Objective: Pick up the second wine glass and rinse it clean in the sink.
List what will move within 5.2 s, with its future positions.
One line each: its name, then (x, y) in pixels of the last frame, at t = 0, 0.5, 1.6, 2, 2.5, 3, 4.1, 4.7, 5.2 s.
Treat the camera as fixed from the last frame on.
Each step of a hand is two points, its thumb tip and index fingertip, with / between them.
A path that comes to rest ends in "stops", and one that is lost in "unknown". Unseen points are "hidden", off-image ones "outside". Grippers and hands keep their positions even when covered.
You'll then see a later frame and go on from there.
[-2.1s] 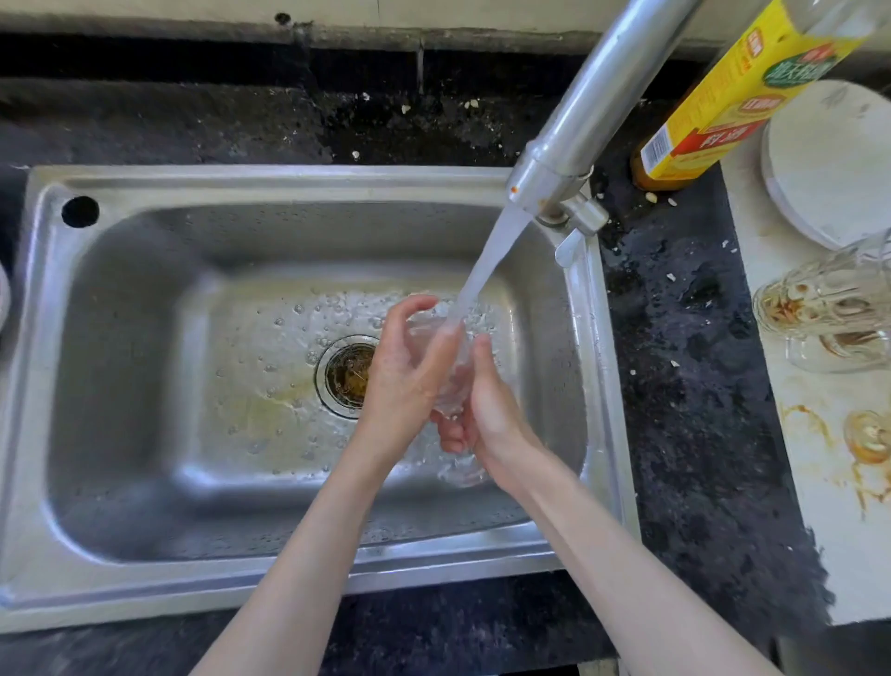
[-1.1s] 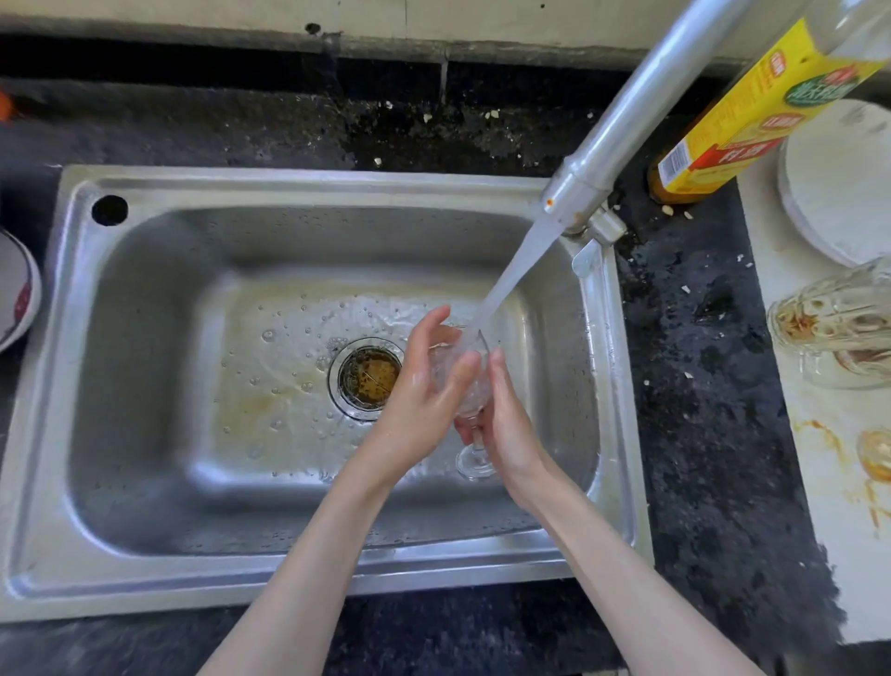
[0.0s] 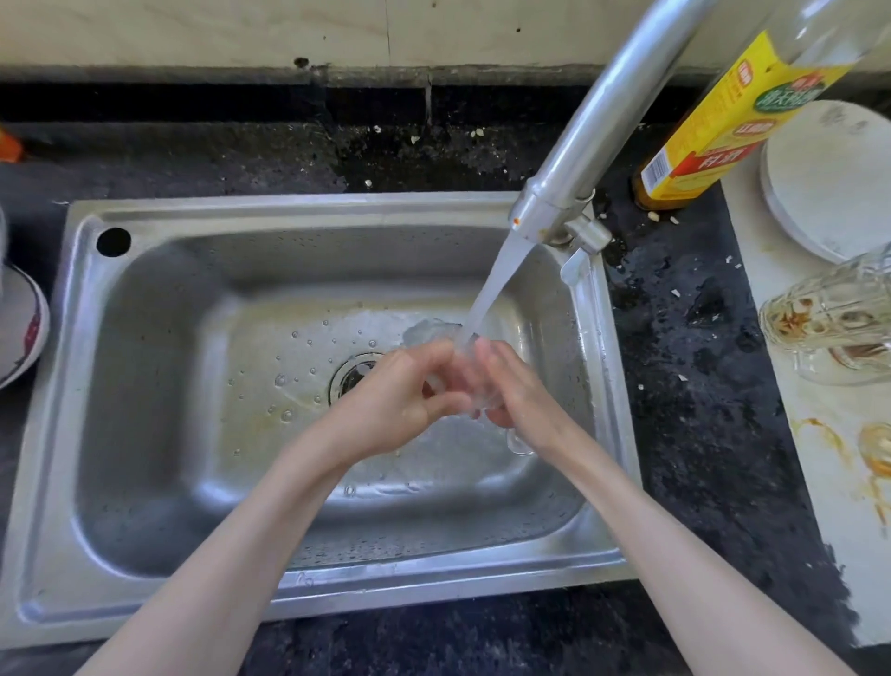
clear stemmed wine glass: (471, 379) (469, 381) (458, 380) (446, 381) (449, 391) (459, 385) (447, 387) (418, 364) (408, 376)
left hand: (472, 405)/(477, 397) (465, 429)/(481, 426) (455, 402)/(452, 396) (460, 410)/(449, 407) (464, 425)/(460, 417) (450, 422)/(467, 415) (441, 357)/(434, 375) (387, 328)/(410, 351) (371, 348)/(394, 364)
right hand: (467, 337)/(452, 367) (475, 322)/(438, 376) (451, 342)/(442, 365) (434, 354)/(429, 375) (447, 342)/(429, 375) (469, 331)/(430, 370) (457, 337)/(398, 376) (456, 364)/(438, 379) (443, 353)/(416, 360)

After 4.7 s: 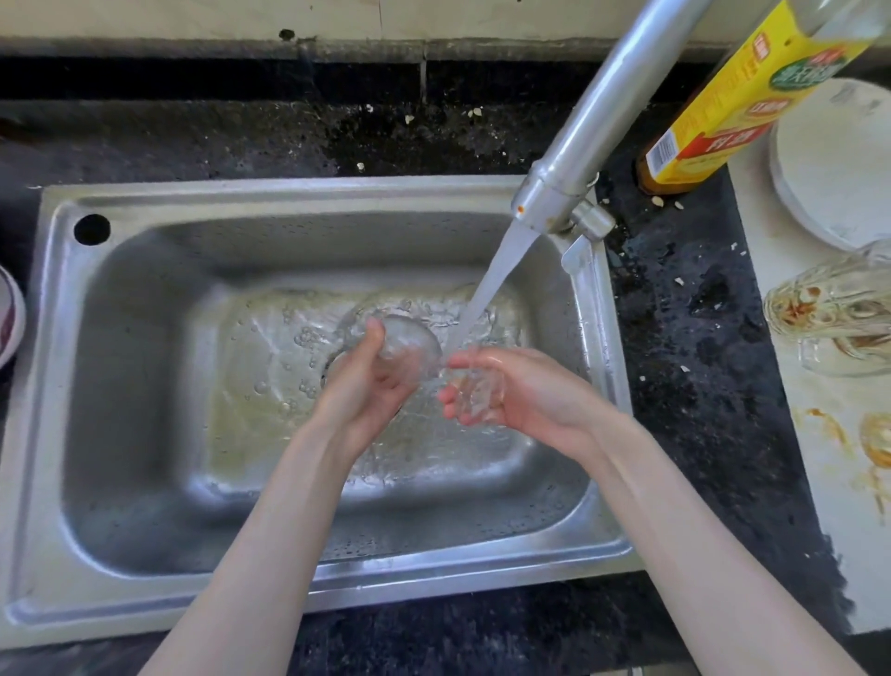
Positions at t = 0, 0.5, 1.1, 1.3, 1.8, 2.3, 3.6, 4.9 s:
clear stemmed wine glass: (415, 357) (404, 368) (404, 362) (413, 351) (428, 348) (436, 345) (467, 347) (481, 318)
left hand: (382, 319)/(406, 343) (365, 339)/(390, 355) (358, 327)/(376, 344) (389, 299)/(380, 329) (449, 310)/(422, 296) (451, 294)/(424, 319) (509, 367)/(465, 302) (530, 333)/(482, 260)
right hand: (454, 357)/(435, 372) (440, 346)/(412, 353) (446, 364)/(452, 381) (446, 398)/(453, 407) (433, 382)/(445, 406) (435, 379)/(461, 401) (559, 282)/(549, 265) (550, 320)/(525, 338)

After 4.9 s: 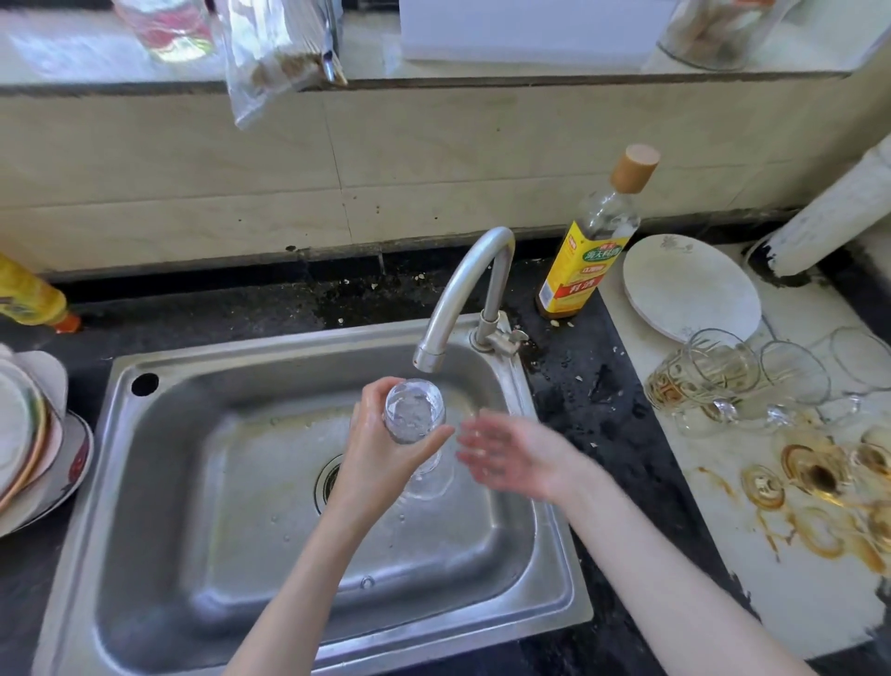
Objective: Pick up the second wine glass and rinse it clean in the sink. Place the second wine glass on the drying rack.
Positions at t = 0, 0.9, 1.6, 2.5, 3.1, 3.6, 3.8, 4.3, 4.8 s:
clear stemmed wine glass: (416, 421) (419, 445) (624, 605) hidden hidden hidden hidden hidden hidden
left hand: (450, 428)/(414, 384) (434, 484)/(405, 432) (531, 627)/(509, 511) unknown
right hand: (470, 418)/(456, 432) (442, 403)/(440, 410) (566, 554)/(555, 562) unknown

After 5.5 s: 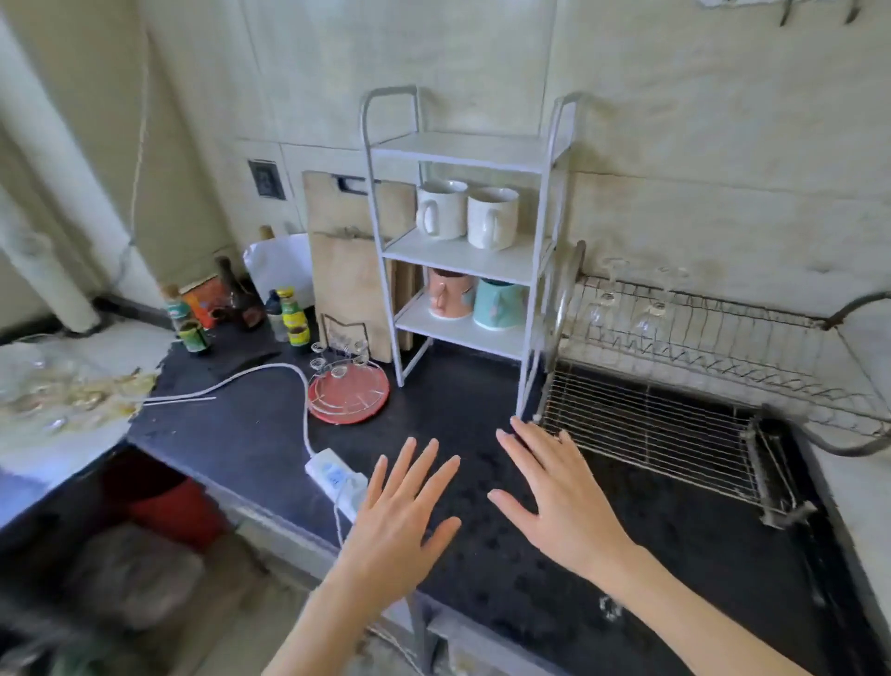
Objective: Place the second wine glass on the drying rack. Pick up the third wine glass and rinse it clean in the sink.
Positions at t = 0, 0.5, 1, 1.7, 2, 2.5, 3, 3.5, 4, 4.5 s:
stemmed wine glass with brown residue: (65, 399) (65, 399) (65, 399) (65, 399) (65, 399) outside outside outside outside outside
left hand: (455, 521)/(452, 466) outside/(6, 663) outside outside outside outside outside outside outside outside
right hand: (493, 476)/(500, 439) (37, 664)/(96, 587) outside (1, 394)/(22, 362) (18, 399)/(50, 367) outside outside outside outside outside

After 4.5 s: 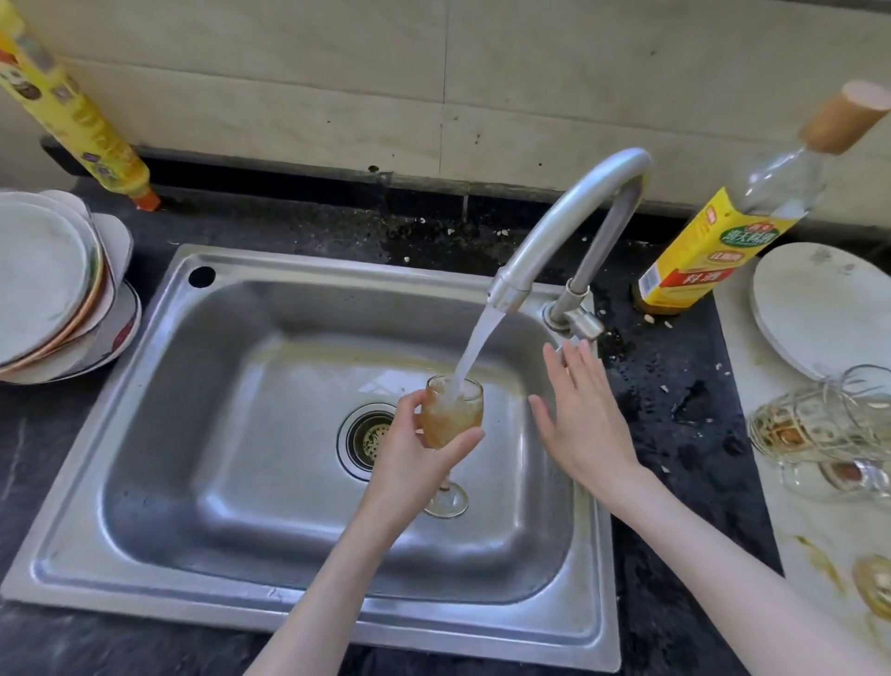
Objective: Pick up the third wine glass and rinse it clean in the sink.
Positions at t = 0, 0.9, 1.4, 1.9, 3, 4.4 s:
stemmed wine glass with brown residue: (451, 425) (445, 426) (448, 425) (442, 439) (457, 435) (446, 443)
left hand: (480, 430)/(440, 393) (452, 406)/(452, 407) (477, 382)/(455, 382) (423, 379)/(434, 384) (445, 378)/(456, 382) (436, 390)/(445, 391)
right hand: (532, 391)/(547, 338) (465, 404)/(445, 417) (478, 377)/(416, 427) (449, 393)/(409, 441) (473, 396)/(423, 440) (469, 423)/(425, 430)

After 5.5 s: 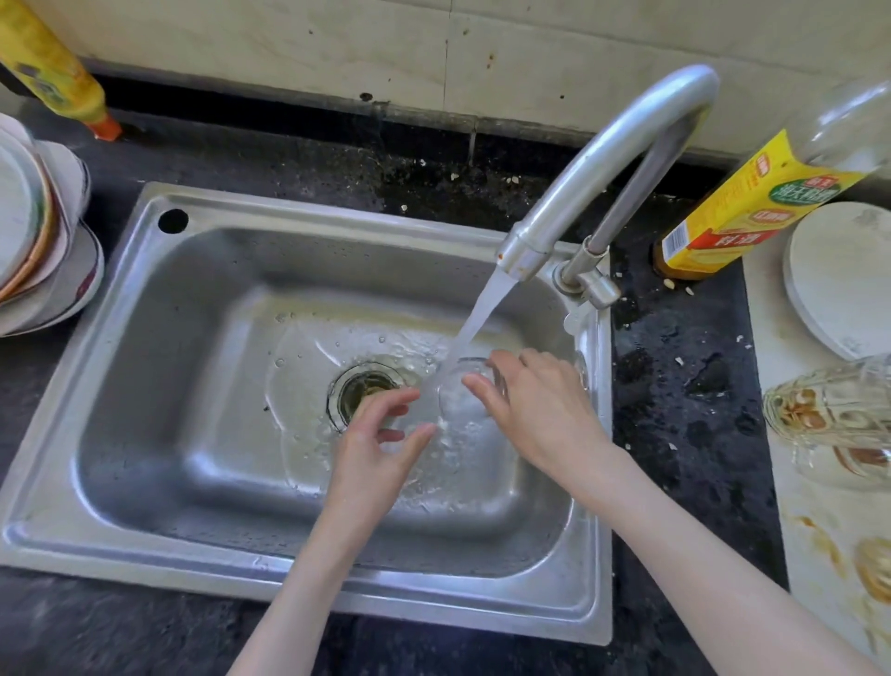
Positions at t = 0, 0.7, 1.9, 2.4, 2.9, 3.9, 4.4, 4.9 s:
stemmed wine glass with brown residue: (471, 394) (474, 392) (474, 396) (453, 377) (452, 390) (464, 421) (458, 419) (457, 403)
left hand: (436, 423)/(425, 389) (457, 420)/(459, 421) (461, 436)/(473, 424) (451, 414)/(434, 397) (457, 427)/(448, 419) (443, 451)/(452, 442) (445, 453)/(440, 443) (448, 374)/(427, 394)
right hand: (467, 367)/(490, 359) (493, 334)/(451, 404) (476, 327)/(432, 405) (453, 351)/(433, 363) (449, 372)/(431, 377) (465, 352)/(420, 426) (456, 354)/(411, 418) (472, 337)/(422, 434)

